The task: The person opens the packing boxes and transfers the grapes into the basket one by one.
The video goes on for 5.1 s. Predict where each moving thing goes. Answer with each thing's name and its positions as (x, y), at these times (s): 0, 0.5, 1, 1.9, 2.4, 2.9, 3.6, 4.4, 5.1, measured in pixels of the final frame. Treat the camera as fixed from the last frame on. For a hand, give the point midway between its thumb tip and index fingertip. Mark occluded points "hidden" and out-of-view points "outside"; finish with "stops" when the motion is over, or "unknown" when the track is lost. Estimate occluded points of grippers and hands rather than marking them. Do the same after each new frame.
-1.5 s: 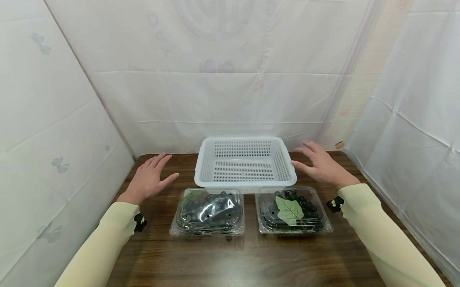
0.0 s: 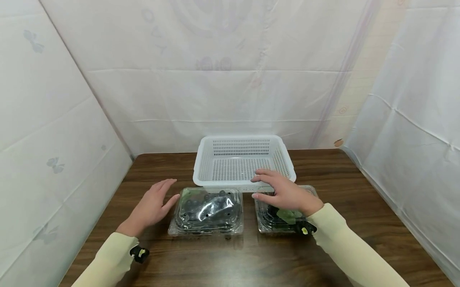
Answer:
left hand: (170, 189) (168, 194) (169, 198) (174, 202) (173, 205) stops
right hand: (247, 190) (237, 202) (229, 208) (219, 223) (214, 225) (209, 225) (193, 227) (180, 226) (176, 225)

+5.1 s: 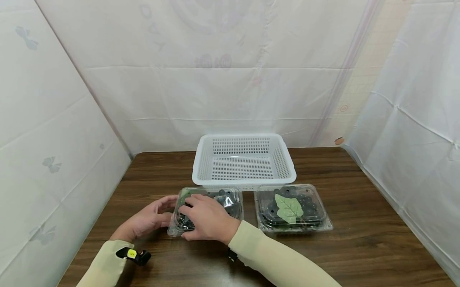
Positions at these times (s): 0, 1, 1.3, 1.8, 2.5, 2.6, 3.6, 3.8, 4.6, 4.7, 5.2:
right hand: (175, 225) (173, 225) (173, 224) (174, 225) (173, 226) (171, 225) (172, 223) (174, 223) (192, 222) (194, 222) (201, 223)

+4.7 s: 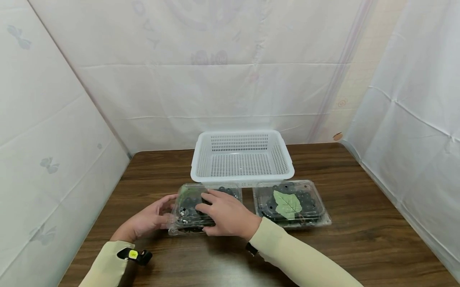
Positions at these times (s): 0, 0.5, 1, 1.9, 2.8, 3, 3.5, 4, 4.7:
right hand: (193, 220) (200, 220) (205, 219) (210, 219) (211, 218) (210, 217) (211, 214) (209, 212) (202, 205)

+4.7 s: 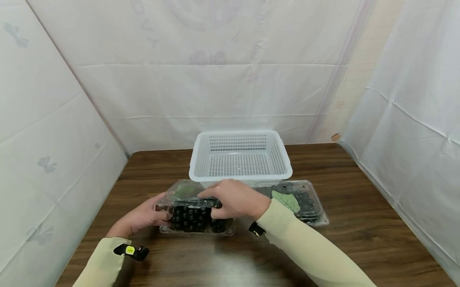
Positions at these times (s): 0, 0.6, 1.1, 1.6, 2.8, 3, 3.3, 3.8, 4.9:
clear plastic clamshell box: (198, 210) (189, 211) (183, 211) (180, 211) (179, 212) (179, 212) (178, 213) (170, 215) (168, 221)
bunch of dark grapes: (198, 214) (189, 215) (182, 216) (177, 217) (177, 218) (177, 218) (176, 218) (165, 221) (158, 225)
left hand: (167, 204) (158, 201) (153, 197) (151, 191) (134, 222) (140, 226) (140, 227) (126, 219) (128, 209)
right hand: (200, 204) (192, 192) (188, 182) (183, 177) (180, 177) (180, 178) (181, 179) (175, 183) (192, 203)

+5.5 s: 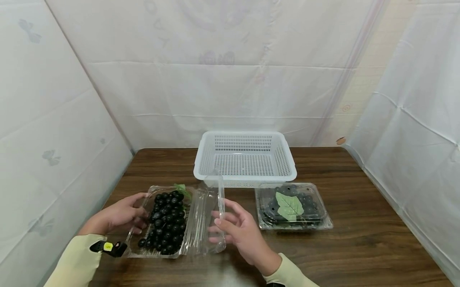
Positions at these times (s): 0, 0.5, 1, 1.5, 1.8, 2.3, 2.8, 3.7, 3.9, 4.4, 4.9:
right hand: (211, 211) (219, 211) (233, 209) (240, 208) (243, 200) (236, 199) (213, 195) (167, 190) (163, 191) (161, 197) (160, 199)

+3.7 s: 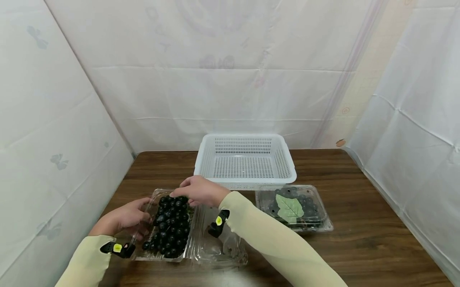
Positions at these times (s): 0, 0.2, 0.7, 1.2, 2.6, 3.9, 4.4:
bunch of dark grapes: (170, 226) (170, 226) (171, 226) (171, 226) (168, 228) (169, 220) (178, 207)
right hand: (167, 193) (164, 194) (161, 200) (160, 202) (159, 203) (164, 194) (165, 183)

